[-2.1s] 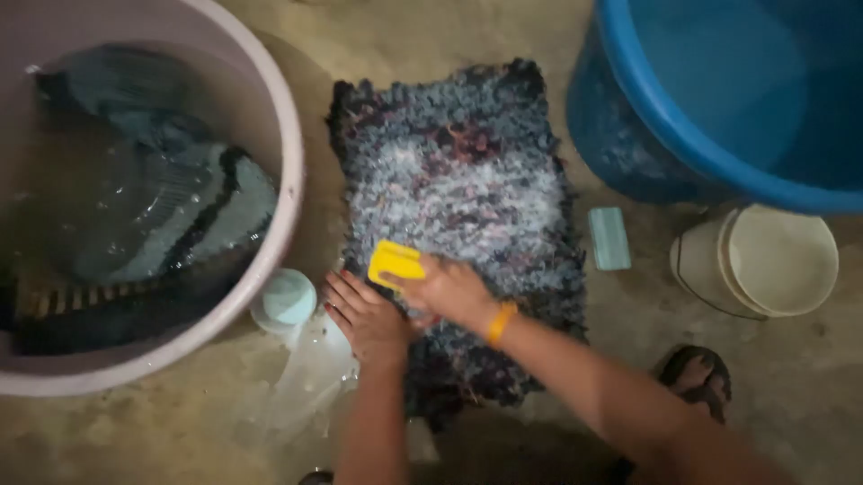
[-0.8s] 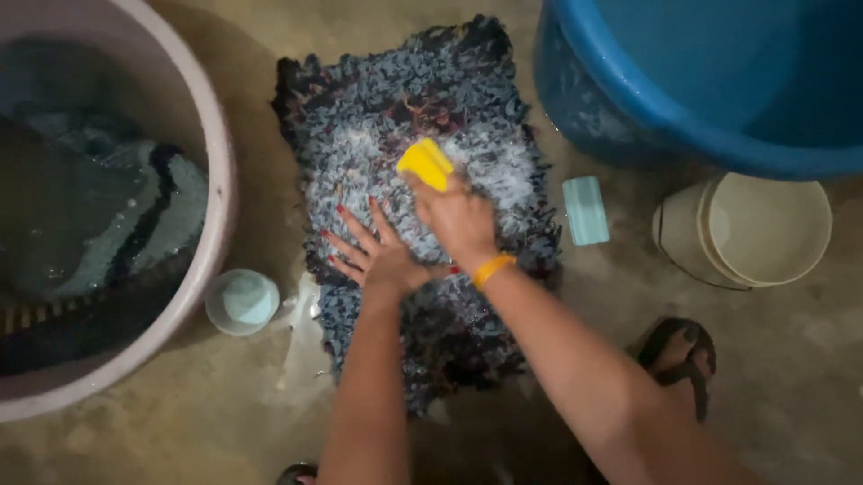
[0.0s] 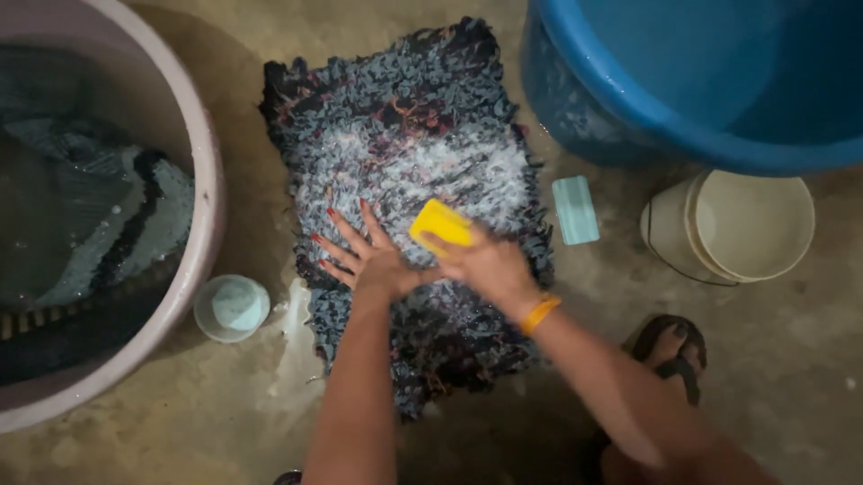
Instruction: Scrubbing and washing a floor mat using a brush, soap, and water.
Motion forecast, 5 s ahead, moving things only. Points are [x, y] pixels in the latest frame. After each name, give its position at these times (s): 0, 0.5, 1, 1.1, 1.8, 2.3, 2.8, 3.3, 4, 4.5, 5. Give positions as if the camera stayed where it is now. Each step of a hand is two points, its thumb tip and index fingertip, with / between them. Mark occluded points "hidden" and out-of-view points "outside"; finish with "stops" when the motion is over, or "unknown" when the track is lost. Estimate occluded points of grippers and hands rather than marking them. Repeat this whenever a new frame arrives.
shaggy dark grey floor mat: [410, 216] [410, 216] [410, 216] [410, 216] [372, 227] stops
yellow scrub brush: [446, 232] [517, 169] [538, 161] [538, 161] [481, 172] [518, 157] [461, 231] [468, 225] [496, 173] [456, 229] [451, 237]
left hand: [442, 274]/[357, 202] [448, 274]/[354, 200] [443, 279]/[358, 202] [440, 280]/[357, 203] [432, 278]/[363, 199] [455, 297]/[379, 207] [453, 302]/[382, 204] [453, 304]/[383, 208] [457, 302]/[385, 206] [445, 261]/[385, 206] [452, 276]/[385, 205]
right hand: [439, 265]/[420, 236] [498, 195]/[496, 158] [511, 175]/[525, 143] [509, 175]/[522, 144] [465, 195]/[467, 152] [505, 184]/[502, 129] [452, 256]/[434, 222] [467, 247]/[443, 213] [491, 202]/[490, 159] [457, 257]/[433, 220] [451, 267]/[430, 223]

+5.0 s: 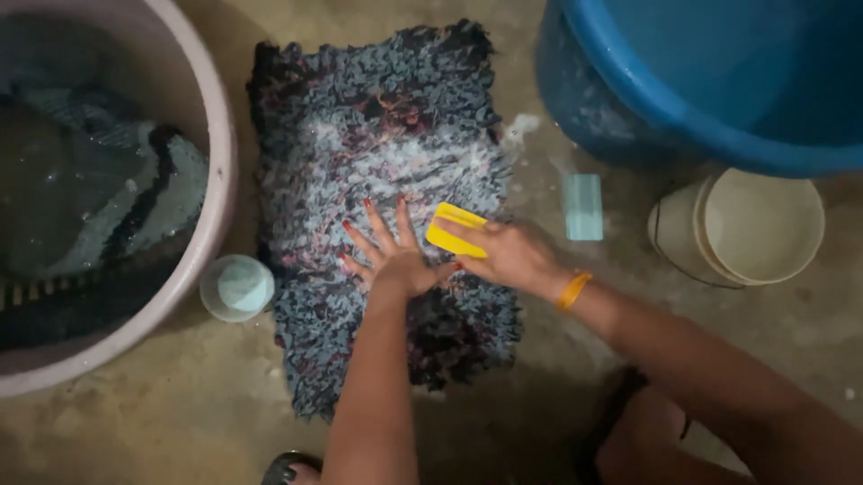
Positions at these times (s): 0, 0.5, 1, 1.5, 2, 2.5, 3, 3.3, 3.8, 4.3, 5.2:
yellow scrub brush: [462, 233] [478, 202] [512, 132] [465, 216] [486, 153] [455, 246] [460, 242] [489, 203] [474, 249] [460, 254] [498, 168]
left hand: [462, 273]/[397, 201] [464, 278]/[398, 206] [465, 293]/[397, 208] stops
right hand: [461, 263]/[441, 219] [475, 232]/[459, 183] [503, 149]/[515, 108] [456, 242]/[443, 196] [475, 175]/[485, 132] [452, 275]/[437, 232] [462, 276]/[445, 223] [488, 231]/[479, 182] [477, 278]/[453, 242] [464, 286]/[444, 245] [492, 197]/[503, 169]

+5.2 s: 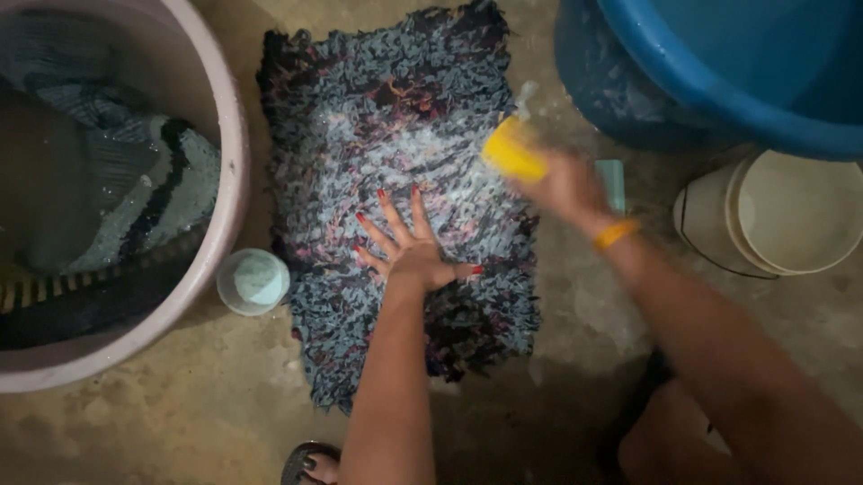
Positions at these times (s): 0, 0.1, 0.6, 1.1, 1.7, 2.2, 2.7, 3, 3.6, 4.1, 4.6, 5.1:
yellow scrub brush: [516, 154] [560, 126] [496, 202] [482, 247] [499, 199] [508, 177] [489, 228] [497, 196] [516, 158] [479, 234] [456, 251] [498, 169]
right hand: [510, 184]/[522, 154] [542, 150]/[558, 100] [490, 229]/[484, 180] [481, 278]/[477, 228] [497, 227]/[499, 170] [501, 203]/[511, 145] [503, 257]/[475, 218] [492, 226]/[487, 171] [505, 188]/[518, 131] [482, 266]/[472, 213] [465, 267]/[457, 220] [496, 191]/[502, 138]

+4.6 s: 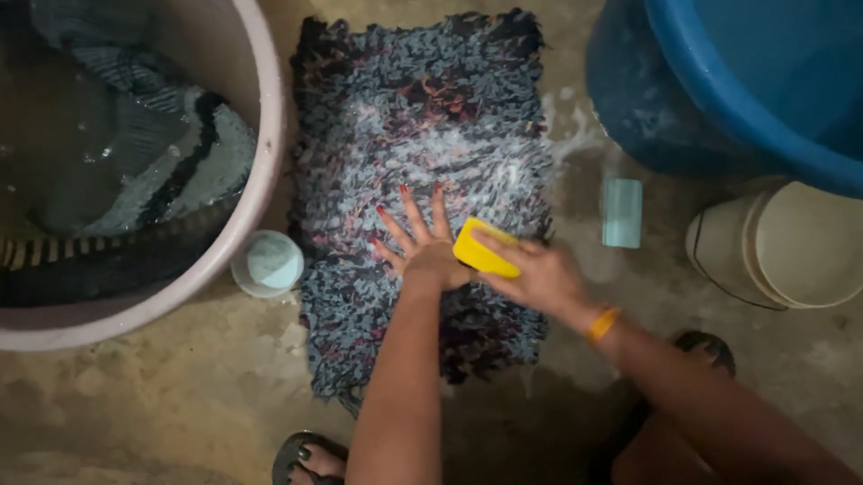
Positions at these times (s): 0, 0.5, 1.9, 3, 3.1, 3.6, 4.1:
shaggy dark grey floor mat: [421, 202] [421, 202] [412, 206] [435, 248] [443, 260] [451, 256] [451, 256]
yellow scrub brush: [489, 251] [533, 172] [588, 155] [588, 155] [588, 155] [588, 143] [543, 165]
left hand: [491, 282]/[432, 189] [495, 281]/[432, 188] [348, 190]/[302, 163] [381, 276]/[329, 244] [384, 291]/[328, 250] [426, 241]/[392, 193] [436, 231]/[412, 189]
right hand: [486, 268]/[485, 220] [521, 194]/[532, 141] [488, 200]/[519, 160] [534, 236]/[532, 198] [537, 243]/[540, 204] [558, 179]/[585, 123] [536, 171]/[561, 142]

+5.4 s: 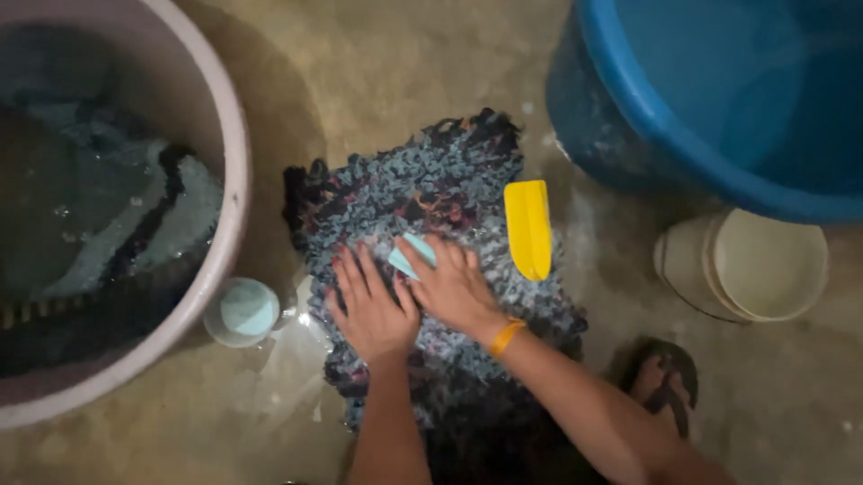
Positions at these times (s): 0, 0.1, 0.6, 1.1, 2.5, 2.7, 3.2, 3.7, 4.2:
yellow scrub brush: [529, 229] [529, 229] [529, 229] [529, 229] [529, 229] [529, 229] [529, 229] [529, 229] [620, 226]
light blue soap bar: [413, 256] [414, 238] [420, 249] [389, 236] [380, 184] [450, 156] [489, 193] [589, 187] [557, 199]
left hand: [397, 277]/[360, 246] [396, 278]/[363, 246] [396, 284]/[363, 249] [397, 282]/[353, 250] [366, 291]/[338, 256] [365, 291]/[342, 253] [364, 296]/[337, 261] stops
right hand: [412, 279]/[401, 237] [413, 268]/[404, 221] [426, 268]/[403, 246] [395, 262]/[376, 241] [373, 217]/[360, 193] [441, 178]/[443, 148] [485, 209]/[494, 176] [586, 197]/[600, 176] [592, 220]/[631, 208]

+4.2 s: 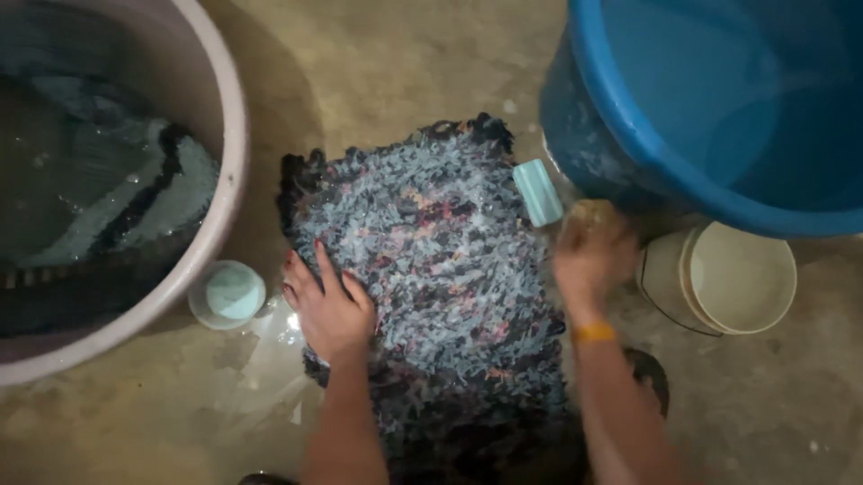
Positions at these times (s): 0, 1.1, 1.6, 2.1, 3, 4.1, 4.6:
yellow scrub brush: [591, 220] [343, 254] [320, 176] [296, 154] [335, 193] [410, 182] [409, 185]
left hand: [344, 273]/[315, 242] [339, 282]/[295, 259] [342, 281]/[302, 257] [342, 277]/[290, 262] [346, 279]/[306, 251] [432, 223]/[405, 185] [391, 185]/[389, 177]
right hand: [570, 219]/[608, 210] [353, 285]/[327, 268] [325, 204]/[308, 176] [311, 193]/[321, 177] [349, 198]/[349, 163] [403, 301]/[403, 253] [407, 301]/[398, 251]

